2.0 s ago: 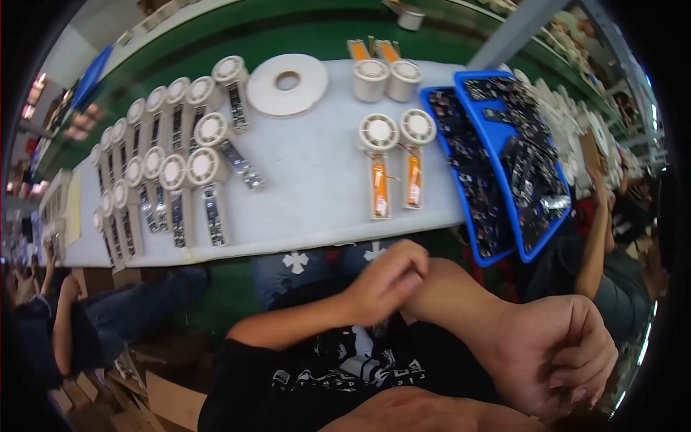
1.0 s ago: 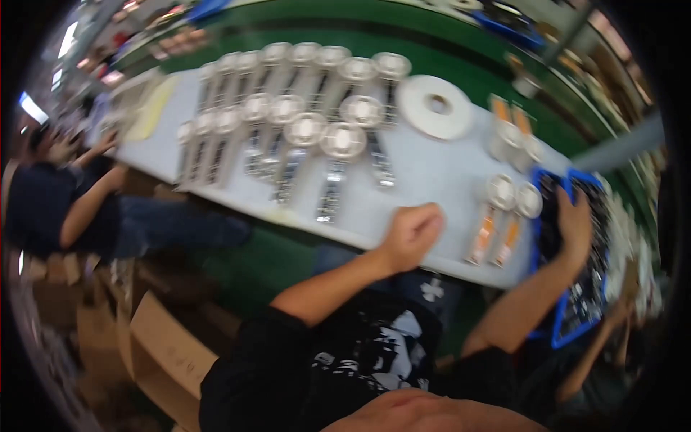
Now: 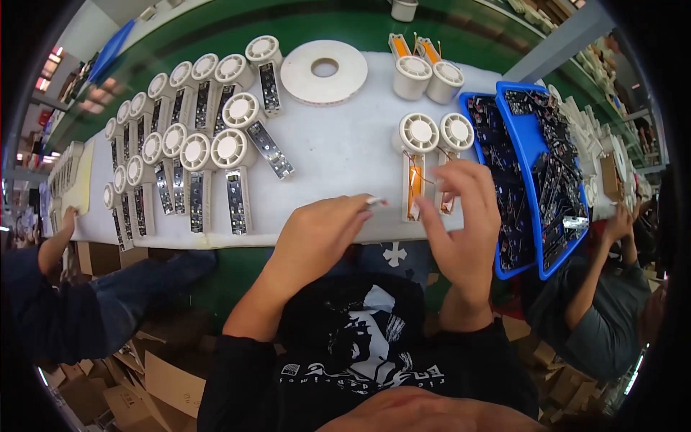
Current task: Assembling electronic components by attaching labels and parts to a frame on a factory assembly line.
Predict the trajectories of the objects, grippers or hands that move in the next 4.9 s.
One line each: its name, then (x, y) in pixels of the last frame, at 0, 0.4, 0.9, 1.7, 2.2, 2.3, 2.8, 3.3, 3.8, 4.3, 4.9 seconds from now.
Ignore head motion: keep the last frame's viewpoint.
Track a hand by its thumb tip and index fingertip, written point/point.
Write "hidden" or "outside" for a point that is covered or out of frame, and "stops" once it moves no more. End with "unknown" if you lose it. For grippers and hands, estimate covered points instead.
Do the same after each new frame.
white handheld fan body: (417, 160) (405, 153) (357, 171) stops
white handheld fan body: (404, 9) (404, 9) (404, 9) (379, 50) (376, 76) stops
narrow black circuit board: (374, 202) (329, 175) (330, 179) (344, 190) (334, 178) (333, 182) (324, 179) (323, 187) (333, 205) (327, 206) (333, 207)
left hand: (362, 218)/(368, 192) (339, 179)/(348, 169) (340, 182)/(345, 171) (351, 192)/(357, 175) (348, 183)/(357, 167) (345, 183)/(354, 168) (311, 167)/(343, 155) (311, 171)/(338, 160) (333, 188)/(346, 173) (331, 191)/(342, 176) (336, 195)/(345, 182)
right hand: (427, 198)/(438, 167) (391, 191)/(413, 145) outside (379, 55)/(372, 36) (402, 97)/(382, 64) (401, 95)/(379, 64) (353, 105)/(346, 74) (353, 185)/(349, 173) (359, 178)/(357, 170) (355, 177)/(352, 170) (358, 182)/(355, 175)

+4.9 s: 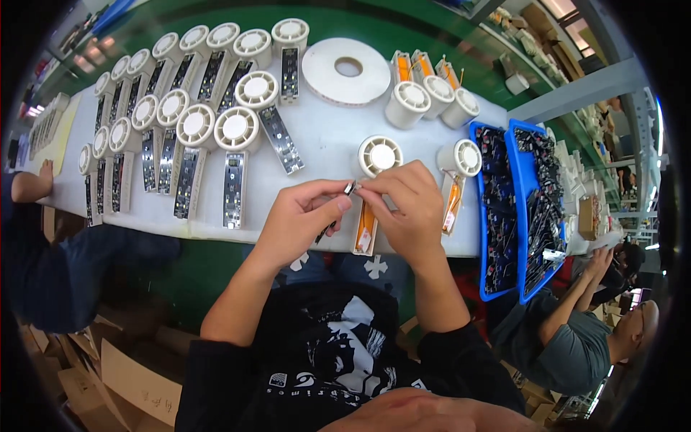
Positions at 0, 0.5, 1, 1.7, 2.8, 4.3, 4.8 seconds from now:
narrow black circuit board: (336, 212) (329, 212) (337, 223) (329, 209) (332, 214) (330, 219) (364, 225)
left hand: (342, 200)/(352, 188) (343, 204)/(351, 192) (350, 211)/(358, 204) (335, 191)/(347, 185) (341, 201)/(350, 186) (339, 202)/(353, 201) (364, 231)/(369, 201)
right hand: (368, 191)/(369, 183) (364, 195)/(365, 185) (370, 208)/(367, 193) (390, 226)/(390, 202) (368, 195)/(369, 186) (367, 203)/(366, 188) (392, 226)/(394, 203)

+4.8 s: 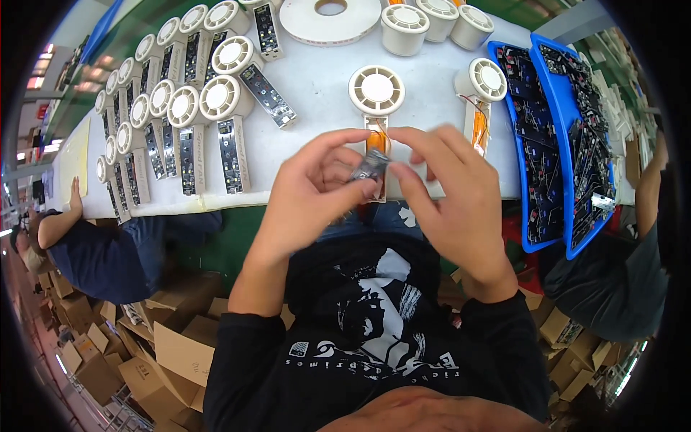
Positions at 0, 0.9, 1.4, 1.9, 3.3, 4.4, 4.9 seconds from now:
white handheld fan body: (377, 121) (385, 125) (390, 128) (386, 125) (385, 128) (240, 26) (222, 33)
narrow black circuit board: (367, 171) (421, 147) (415, 159) (400, 157) (389, 164) (231, 36) (218, 50)
left hand: (370, 178)/(374, 143) (385, 133)/(406, 96) (384, 120)/(400, 75) (383, 136)/(349, 69) (387, 142)/(370, 67) (278, 132)/(269, 119) (290, 130)/(291, 122)
right hand: (398, 168)/(393, 141) (404, 148)/(417, 141) (423, 181)/(433, 159) (401, 163)/(411, 137) (421, 202)/(405, 149) (240, 52)/(259, 45) (372, 10)/outside

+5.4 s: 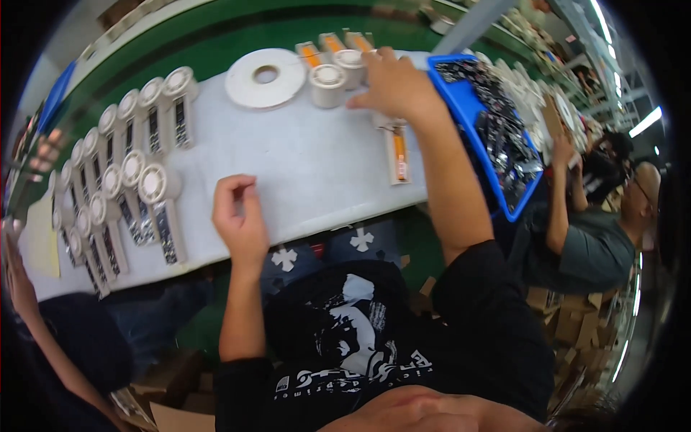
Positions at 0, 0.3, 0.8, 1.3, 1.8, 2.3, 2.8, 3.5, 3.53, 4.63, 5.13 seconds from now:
white handheld fan body: (395, 140) (377, 151) (297, 193) (294, 191) (296, 182) stops
narrow black circuit board: hidden hidden hidden (512, 134) (296, 212) (259, 219) (260, 230) (276, 231) stops
left hand: (251, 187)/(253, 182) (246, 185)/(246, 173) (287, 190)/(265, 152) (302, 184)/(271, 148) (304, 213)/(298, 190) (256, 189)/(268, 175) (254, 203)/(269, 186) (264, 207)/(284, 198) (264, 207)/(284, 198) (273, 207)/(288, 209) (278, 204)/(288, 201)
right hand: (354, 102)/(371, 60) (352, 140)/(353, 107) (475, 120)/(499, 114) (502, 123)/(514, 126) (328, 224)/(321, 211) (304, 222)/(292, 193) (296, 205)/(292, 196) (294, 203)/(293, 195) (295, 203)/(293, 195) (302, 212)/(298, 201) (303, 207)/(297, 198)

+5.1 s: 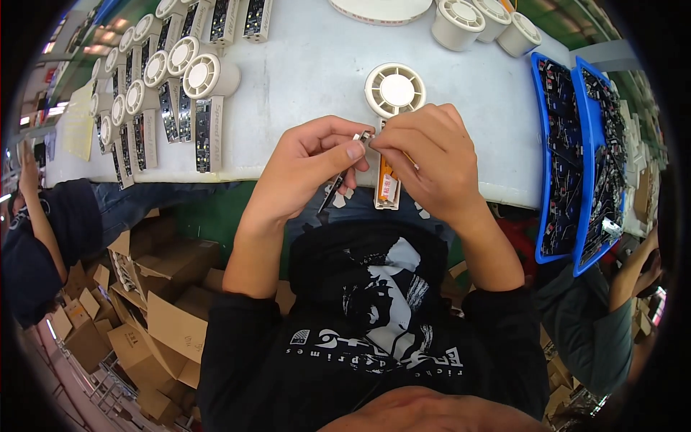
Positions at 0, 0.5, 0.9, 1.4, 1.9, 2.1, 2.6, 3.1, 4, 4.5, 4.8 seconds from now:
narrow black circuit board: (342, 175) (346, 176) (344, 169) (345, 175) (341, 171) (341, 170) (348, 173) (348, 172) (363, 174) (453, 164) (456, 166)
left hand: (355, 138)/(369, 137) (359, 149)/(371, 133) (358, 149)/(366, 129) (362, 164)/(368, 146) (351, 147)/(367, 131) (350, 145)/(366, 128) (355, 149)/(370, 128) (358, 154)/(369, 129) (376, 165)/(388, 149) (416, 160)/(432, 116) (420, 129)/(442, 104)
right hand: (384, 153)/(382, 140) (387, 153)/(383, 139) (383, 145)/(379, 134) (389, 154)/(376, 137) (405, 172)/(403, 150) (398, 162)/(394, 150) (380, 150)/(380, 139) (382, 149)/(383, 142) (395, 158)/(383, 141) (441, 169)/(446, 140) (451, 164)/(446, 156)

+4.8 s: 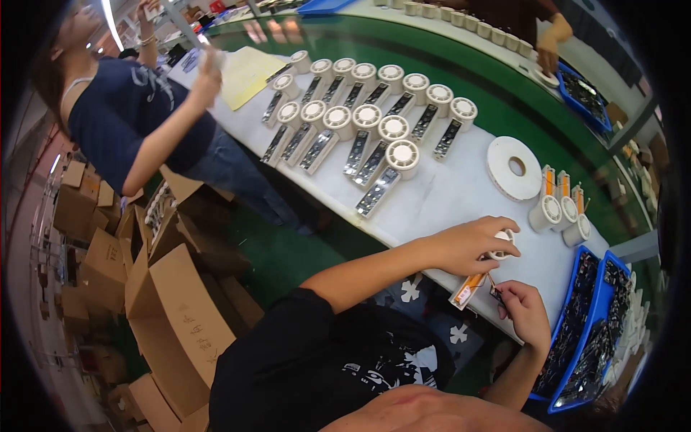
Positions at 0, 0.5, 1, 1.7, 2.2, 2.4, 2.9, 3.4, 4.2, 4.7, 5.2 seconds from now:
white handheld fan body: (486, 262) (485, 254) (486, 258) (486, 255) (487, 252) (489, 244) (417, 177) (424, 180) stops
white handheld fan body: hidden hidden hidden hidden hidden (582, 152) (582, 152) (574, 138) (562, 117) (502, 213) (491, 218)
narrow black circuit board: (501, 300) (500, 277) (487, 290) (480, 278) (480, 278) (485, 264) (412, 192) (416, 199) stops
left hand: (495, 266)/(514, 256) (478, 255)/(505, 238) (479, 252)/(509, 234) (479, 265)/(501, 211) (480, 261)/(499, 210) (467, 246)/(485, 207) (459, 323)/(463, 320) (486, 267)/(493, 262) (490, 268)/(497, 258) (480, 256)/(491, 228) (464, 249)/(472, 229)
right hand: (499, 297)/(497, 292) (484, 278)/(502, 268) (469, 300)/(490, 280) (461, 301)/(484, 272) (461, 293)/(481, 267) (468, 267)/(486, 257) (401, 199)/(417, 192) (552, 131)/(561, 130) (586, 145)/(572, 111) (533, 215)/(517, 193) (549, 227)/(546, 190)

